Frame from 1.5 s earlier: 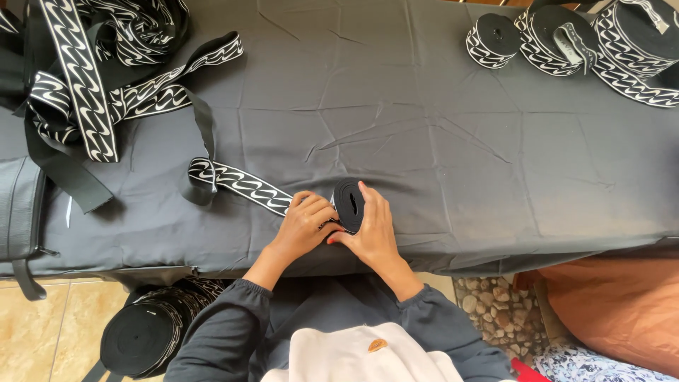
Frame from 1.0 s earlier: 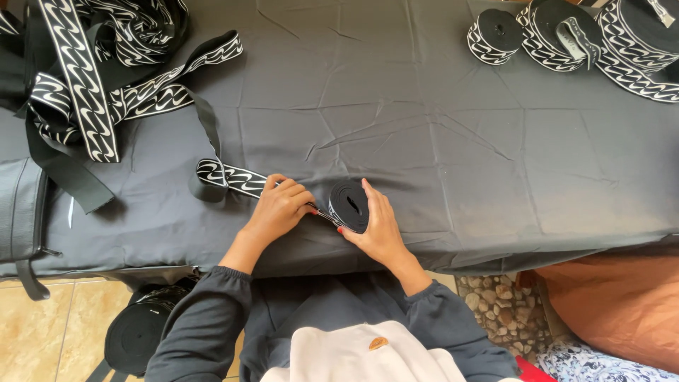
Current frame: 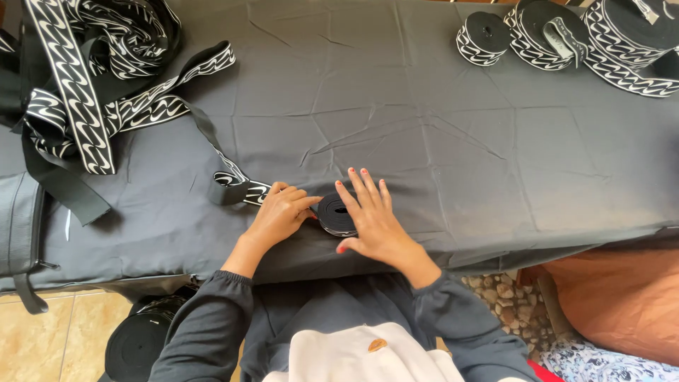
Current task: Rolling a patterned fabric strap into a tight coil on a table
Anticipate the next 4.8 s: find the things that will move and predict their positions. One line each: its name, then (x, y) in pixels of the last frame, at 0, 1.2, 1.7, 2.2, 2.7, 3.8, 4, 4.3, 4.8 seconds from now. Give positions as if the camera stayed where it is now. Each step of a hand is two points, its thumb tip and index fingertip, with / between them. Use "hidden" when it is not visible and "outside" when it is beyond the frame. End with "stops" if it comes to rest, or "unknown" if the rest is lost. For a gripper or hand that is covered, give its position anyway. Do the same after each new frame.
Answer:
black and white patterned strap coil: (336, 214) (335, 212) (339, 210) (343, 213) (341, 211) (341, 213) (344, 213) (352, 211) (351, 211)
left hand: (314, 213)/(316, 202) (312, 213)/(307, 210) (311, 211)/(316, 197) (322, 227)/(319, 210) (291, 197)/(289, 190) (128, 190)/(113, 183) (133, 192)/(131, 188) (137, 166)/(135, 162) unknown
right hand: (342, 254)/(336, 185) (350, 232)/(325, 181) (338, 242)/(373, 190) (322, 240)/(363, 185) (347, 241)/(339, 185) (356, 236)/(333, 195) (361, 236)/(336, 195) (370, 234)/(345, 193) (369, 234)/(347, 192)

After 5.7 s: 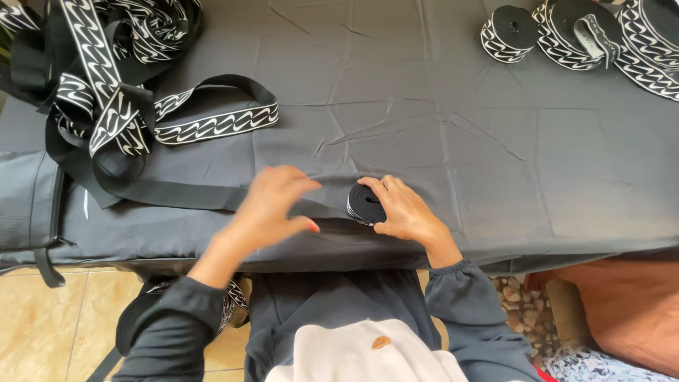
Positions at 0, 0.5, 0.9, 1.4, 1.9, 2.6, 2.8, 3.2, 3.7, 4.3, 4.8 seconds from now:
left hand: (313, 219)/(313, 182) (346, 216)/(337, 212) (340, 210)/(344, 186) (338, 211)/(343, 187) (325, 206)/(334, 190) (330, 211)/(338, 193) (334, 218)/(336, 195) (337, 220)/(332, 200) (317, 204)/(314, 199) (331, 207)/(338, 185) (331, 210)/(337, 188)
right hand: (381, 230)/(365, 183) (383, 227)/(363, 180) (375, 233)/(370, 171) (345, 234)/(358, 179) (373, 229)/(343, 198) (380, 210)/(385, 192) (374, 215)/(389, 181) (332, 234)/(373, 176) (348, 220)/(374, 165) (376, 224)/(358, 181) (341, 231)/(348, 180)

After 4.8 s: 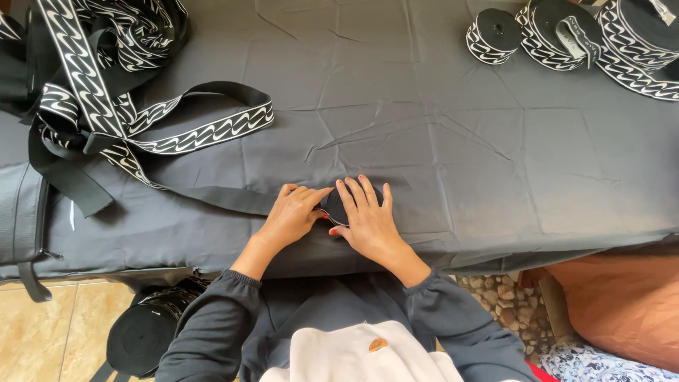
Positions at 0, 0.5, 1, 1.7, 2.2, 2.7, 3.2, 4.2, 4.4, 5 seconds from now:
left hand: (323, 214)/(328, 192) (317, 215)/(324, 199) (319, 213)/(326, 196) (308, 209)/(303, 207) (318, 199)/(320, 195) (291, 208)/(295, 184) (202, 166)/(200, 163) (165, 192)/(203, 170) (164, 158)/(168, 151) (39, 76)/(49, 84)
right hand: (333, 235)/(338, 184) (353, 241)/(323, 210) (333, 246)/(380, 195) (342, 228)/(361, 170) (361, 233)/(337, 185) (344, 237)/(336, 191) stops

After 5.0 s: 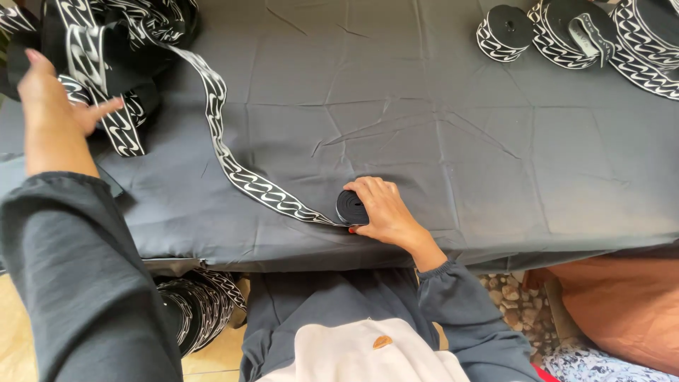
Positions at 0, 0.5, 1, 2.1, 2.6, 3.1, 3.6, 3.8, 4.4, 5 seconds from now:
left hand: (51, 67)/(61, 75) (318, 224)/(319, 191) (330, 209)/(325, 203) (331, 209)/(336, 192) (329, 213)/(325, 206) (342, 221)/(333, 210) (331, 214)/(325, 208) (317, 207)/(311, 201) (327, 212)/(334, 189) (327, 214)/(332, 192)
right hand: (354, 230)/(347, 189) (355, 231)/(349, 189) (352, 235)/(350, 186) (355, 235)/(353, 181) (386, 221)/(336, 197) (380, 211)/(380, 180) (345, 221)/(376, 172) (357, 230)/(367, 176) (369, 235)/(352, 184) (330, 243)/(337, 185)

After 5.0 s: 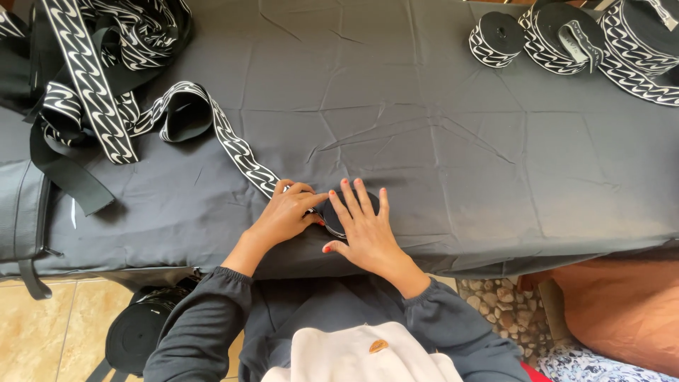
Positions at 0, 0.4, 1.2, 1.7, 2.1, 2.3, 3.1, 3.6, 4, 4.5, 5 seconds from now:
left hand: (321, 220)/(325, 198) (320, 219)/(324, 198) (325, 224)/(323, 208) (332, 229)/(327, 215) (287, 197)/(284, 194) (285, 194)/(282, 193) (305, 191)/(312, 186) (355, 239)/(341, 199) (337, 238)/(333, 187) (329, 234)/(324, 174) (324, 234)/(326, 182)
right hand: (325, 249)/(331, 191) (344, 241)/(343, 186) (340, 249)/(382, 195) (330, 235)/(377, 186) (345, 232)/(375, 181) (351, 235)/(366, 180) (367, 238)/(342, 194) (370, 237)/(343, 193) (361, 245)/(343, 188) (330, 246)/(331, 192) (363, 236)/(333, 198)

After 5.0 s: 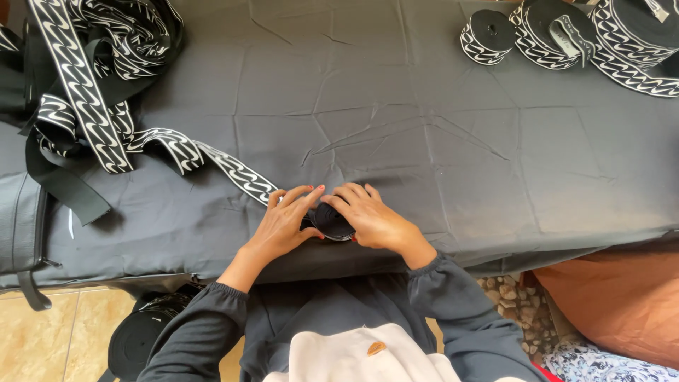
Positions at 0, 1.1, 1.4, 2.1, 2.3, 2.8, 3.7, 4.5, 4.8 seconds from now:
black and white patterned strap coil: (338, 216) (341, 204) (340, 205) (339, 208) (340, 211) (339, 212) (346, 215) (340, 201) (337, 201)
left hand: (320, 236)/(320, 185) (327, 230)/(316, 213) (332, 228)/(318, 214) (289, 207)/(283, 201) (298, 206)/(290, 204) (310, 209)/(314, 199) (319, 226)/(318, 216) (334, 224)/(325, 226) (311, 213)/(304, 211)
right hand: (359, 238)/(327, 200) (348, 230)/(362, 178) (321, 250)/(354, 179) (345, 239)/(343, 178) (351, 240)/(335, 184) (359, 241)/(326, 191) (371, 230)/(366, 171) (324, 244)/(348, 173) (328, 227)/(353, 173)

